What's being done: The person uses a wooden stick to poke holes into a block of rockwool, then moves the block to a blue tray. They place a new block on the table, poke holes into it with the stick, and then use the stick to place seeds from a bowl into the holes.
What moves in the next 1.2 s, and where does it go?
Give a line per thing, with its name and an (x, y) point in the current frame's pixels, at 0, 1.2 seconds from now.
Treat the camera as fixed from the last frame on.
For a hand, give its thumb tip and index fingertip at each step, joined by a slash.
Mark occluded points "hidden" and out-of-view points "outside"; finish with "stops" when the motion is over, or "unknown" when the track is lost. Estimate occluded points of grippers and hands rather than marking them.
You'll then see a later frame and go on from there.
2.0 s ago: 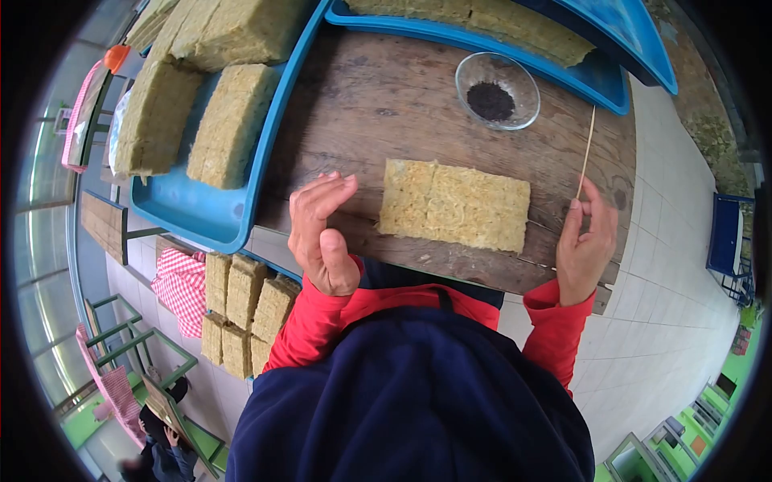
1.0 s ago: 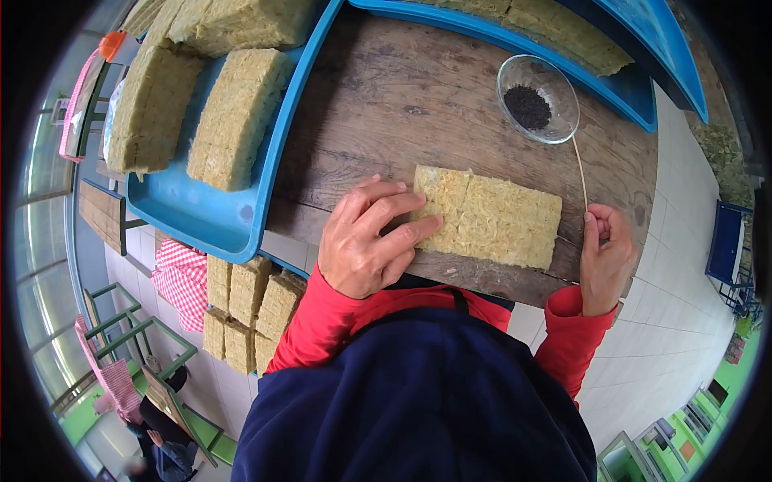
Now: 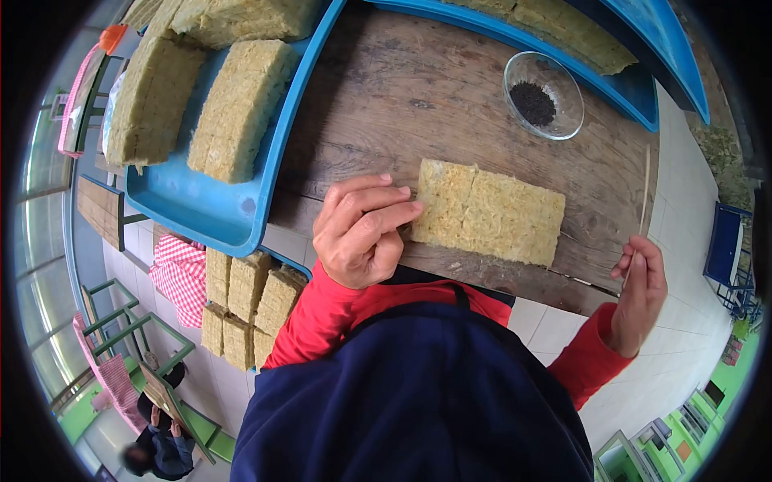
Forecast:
thin wooden stick: (643, 211) (534, 251)
left hand: (390, 221)/(412, 205) (415, 239)/(416, 231)
right hand: (636, 252)/(632, 231) (488, 237)/(482, 224)

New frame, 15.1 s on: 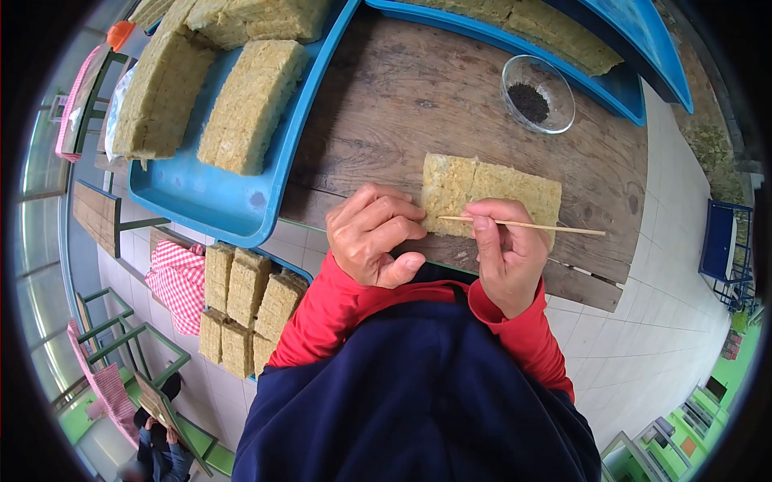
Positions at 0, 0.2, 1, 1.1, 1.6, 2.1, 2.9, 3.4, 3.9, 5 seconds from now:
left hand: (431, 255)/(416, 228) (434, 249)/(416, 228) (434, 251)/(417, 230) (433, 249)/(417, 227) (433, 233)/(420, 223) (432, 230)/(420, 223) (426, 226)/(419, 224) (426, 223)/(419, 223) (428, 221)/(419, 224) (429, 239)/(423, 231)

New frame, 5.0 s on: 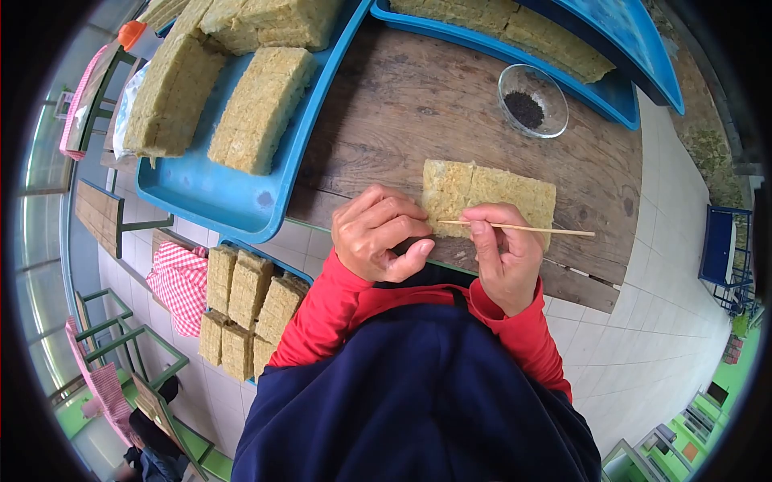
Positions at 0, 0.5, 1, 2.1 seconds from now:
left hand: (429, 238)/(423, 230) (428, 225)/(423, 223) (425, 222)/(423, 222) unknown

